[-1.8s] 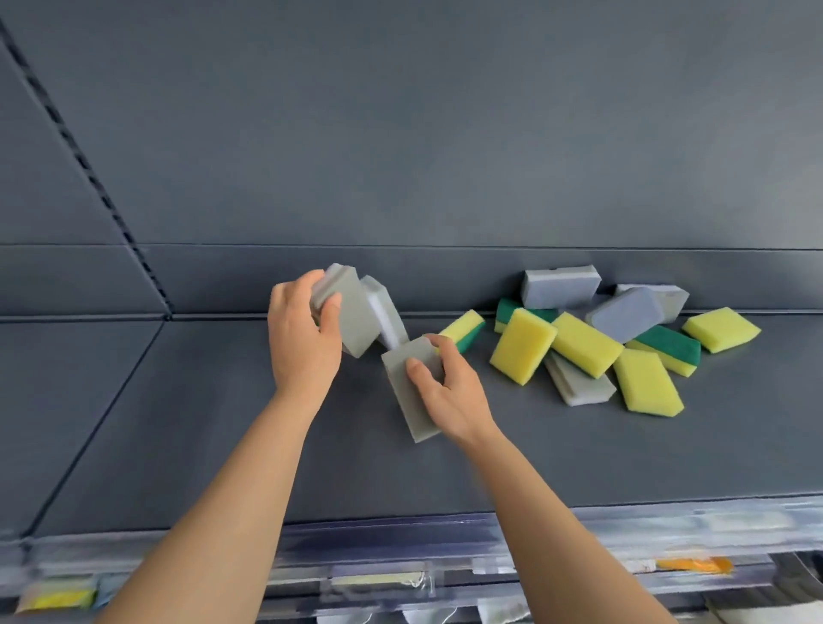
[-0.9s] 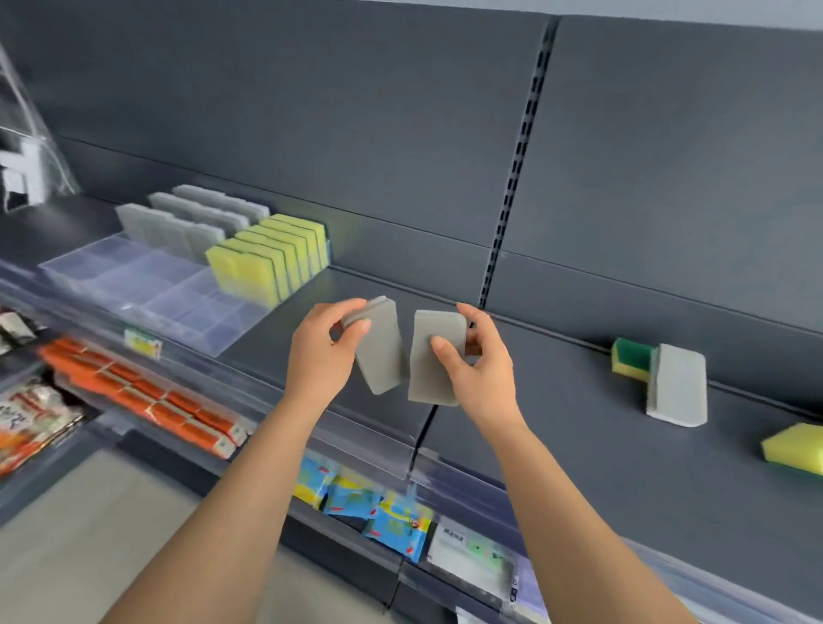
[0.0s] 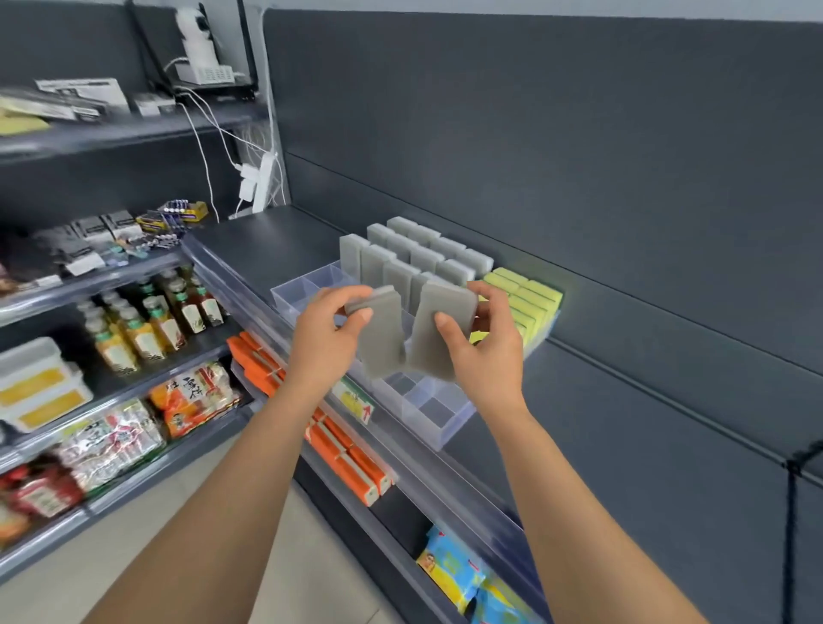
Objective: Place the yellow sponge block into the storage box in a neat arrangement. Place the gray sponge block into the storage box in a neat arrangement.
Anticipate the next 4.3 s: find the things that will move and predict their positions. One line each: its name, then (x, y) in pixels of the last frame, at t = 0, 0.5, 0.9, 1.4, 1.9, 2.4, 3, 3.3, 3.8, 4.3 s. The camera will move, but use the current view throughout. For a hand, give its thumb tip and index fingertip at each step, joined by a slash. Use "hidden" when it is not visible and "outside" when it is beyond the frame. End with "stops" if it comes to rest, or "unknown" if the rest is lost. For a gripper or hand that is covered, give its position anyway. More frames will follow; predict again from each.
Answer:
gray sponge block: (379, 332) (331, 269) (315, 248) (320, 252) (333, 274) (336, 275) (329, 265) stops
gray sponge block: (440, 329) (368, 266) (344, 256) (346, 280) stops
left hand: (365, 308)/(372, 289) (314, 250)/(325, 234) (297, 228)/(310, 217) (307, 229)/(318, 221) (321, 256)/(334, 251) (321, 257)/(335, 253) (342, 267)/(361, 255) (402, 323)/(428, 303) (558, 516)/(597, 503) outside
right hand: (441, 316)/(464, 289) (370, 262)/(391, 241) (349, 257)/(365, 242) (349, 283)/(359, 265) (354, 282)/(366, 264) (351, 283)/(363, 264) (379, 305)/(403, 284) (445, 366)/(477, 346) outside outside

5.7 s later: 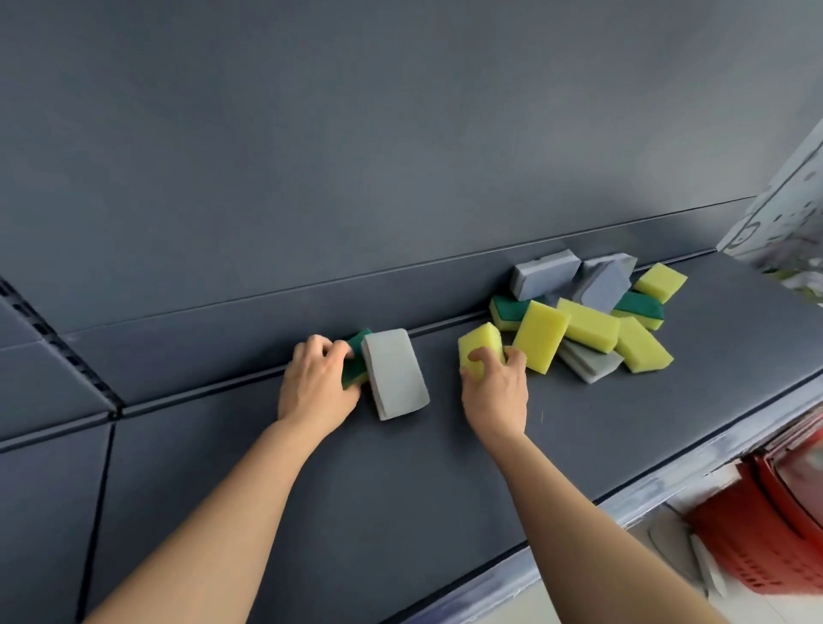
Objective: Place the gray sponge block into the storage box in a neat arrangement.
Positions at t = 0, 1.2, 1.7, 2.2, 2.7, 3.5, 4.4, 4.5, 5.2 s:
yellow sponge with green pad: (355, 359) (24, 518) outside hidden hidden outside outside outside outside
yellow sponge with green pad: (480, 349) (134, 435) outside hidden outside outside outside stops
left hand: (352, 382)/(346, 355) outside outside unknown
right hand: (467, 368)/(474, 353) (160, 441)/(155, 387) outside unknown

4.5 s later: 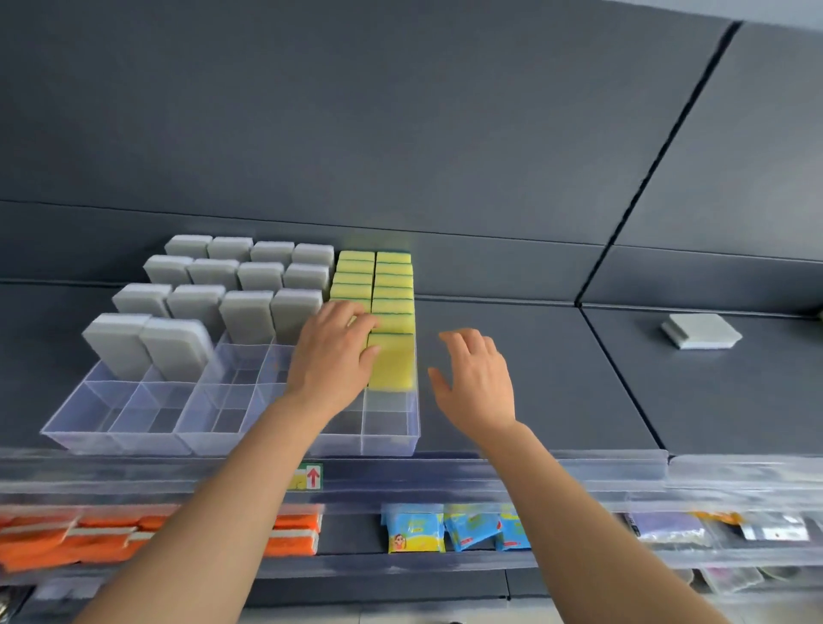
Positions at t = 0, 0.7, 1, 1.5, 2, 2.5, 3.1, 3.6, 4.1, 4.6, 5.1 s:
gray sponge block: (702, 331) (702, 331) (702, 331) (702, 331) (774, 336) (822, 343) outside outside (822, 342) (713, 417) (560, 501)
gray sponge block: hidden outside outside outside outside outside outside outside outside (802, 395) (661, 468)
left hand: (375, 344)/(374, 322) (600, 389)/(604, 364) (694, 401)/(698, 375) (733, 366)/(728, 341) (780, 346)/(765, 323) outside/(819, 314) outside outside outside (744, 412)/(724, 375) (594, 500)/(555, 462)
right hand: (434, 366)/(444, 336) (669, 415)/(682, 392) (769, 432)/(782, 403) outside outside outside outside outside outside (795, 382)/(781, 347) (648, 450)/(632, 400)

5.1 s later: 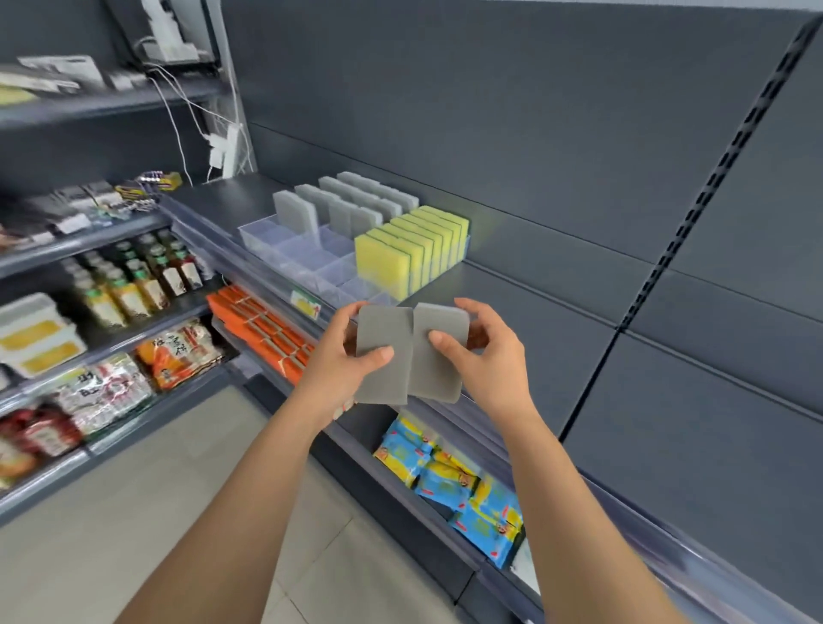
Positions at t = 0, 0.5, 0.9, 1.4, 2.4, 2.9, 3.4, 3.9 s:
gray sponge block: (383, 354) (304, 270) (291, 212) (297, 191) (311, 206) (314, 209) (311, 208) (317, 225)
gray sponge block: (438, 352) (345, 262) (331, 211) (335, 216) (337, 236) stops
left hand: (388, 349)/(374, 307) (303, 255)/(296, 232) (290, 210)/(288, 186) (299, 194)/(298, 170) (315, 202)/(327, 186) (315, 203)/(324, 191) (307, 199)/(321, 191) (322, 227)/(332, 209)
right hand: (434, 333)/(452, 302) (342, 249)/(355, 229) (335, 212)/(346, 194) (340, 214)/(350, 199) (345, 236)/(355, 225) stops

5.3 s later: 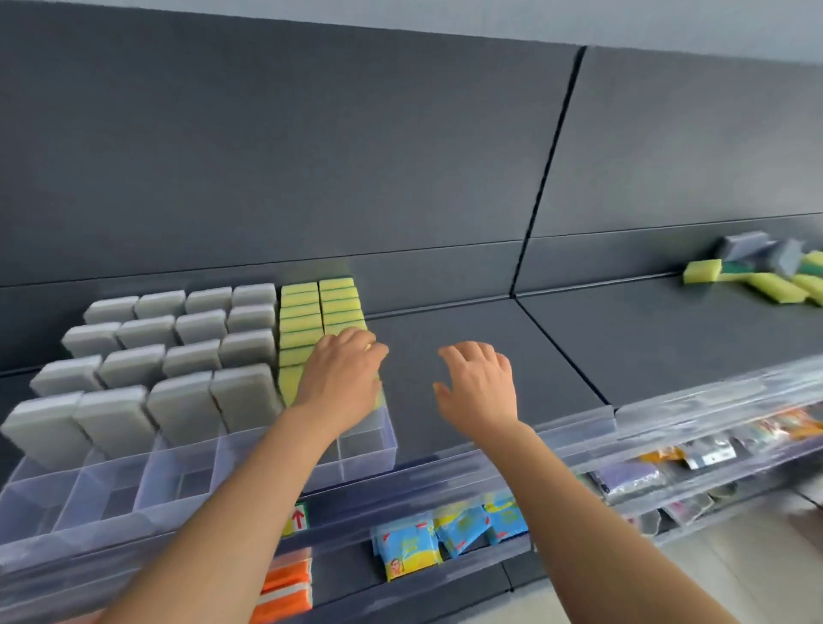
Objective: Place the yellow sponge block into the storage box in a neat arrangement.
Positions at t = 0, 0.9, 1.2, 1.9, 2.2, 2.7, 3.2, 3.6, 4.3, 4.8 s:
yellow sponge with green pad: (702, 272) (702, 272) (702, 272) (702, 272) (708, 273) (707, 303) (683, 299) (638, 334) (528, 416) (376, 409)
yellow sponge with green pad: (777, 287) (777, 287) (777, 287) (777, 287) (769, 281) (755, 303) (717, 288) (680, 312) (578, 380) (428, 371)
left hand: (378, 372)/(386, 346) (662, 354)/(664, 342) (701, 325)/(703, 314) (729, 283)/(718, 259) (728, 275)/(707, 275) (731, 307)/(703, 284) (694, 286)/(687, 268) (650, 319)/(641, 298) (542, 396)/(524, 370) (381, 392)/(370, 366)
right hand: (435, 376)/(441, 345) (724, 379)/(730, 355) (759, 354)/(770, 334) (770, 300)/(780, 288) (760, 291)/(766, 282) (748, 292)/(757, 281) (706, 272)/(706, 265) (664, 297)/(664, 286) (552, 362)/(553, 341) (410, 358)/(400, 329)

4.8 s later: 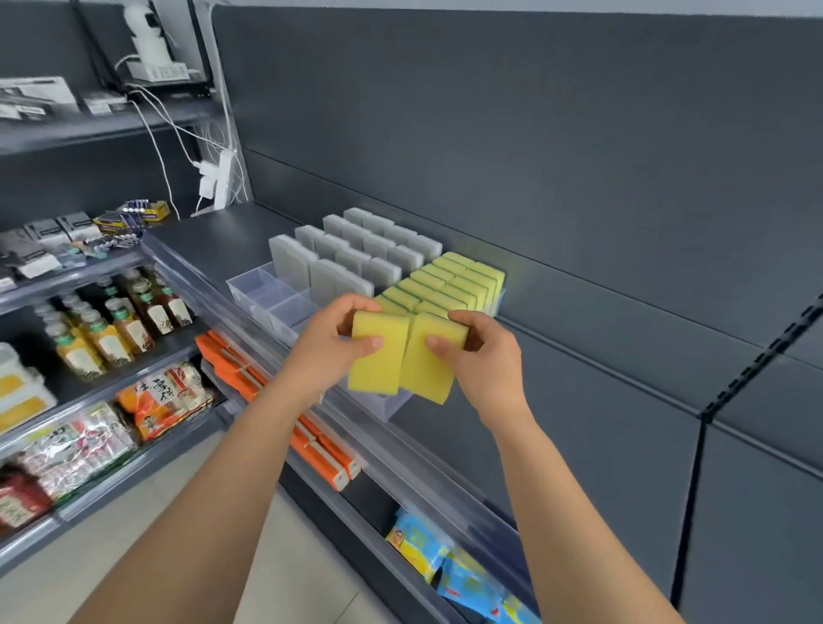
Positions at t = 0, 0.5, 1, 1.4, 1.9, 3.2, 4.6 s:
yellow sponge with green pad: (378, 352) (360, 313) (364, 306) (375, 312) (386, 316) (388, 331) hidden
yellow sponge with green pad: (432, 358) (408, 331) (403, 337) (403, 353) (402, 351) (399, 353) hidden
left hand: (382, 339)/(383, 312) (360, 299)/(359, 274) (364, 292)/(364, 266) (371, 303)/(376, 282) (376, 298)/(384, 283) (365, 319)/(382, 312) outside
right hand: (428, 336)/(448, 312) (407, 321)/(424, 300) (404, 333)/(418, 315) (404, 348)/(421, 335) (403, 345)/(421, 330) (408, 352)/(416, 342) outside

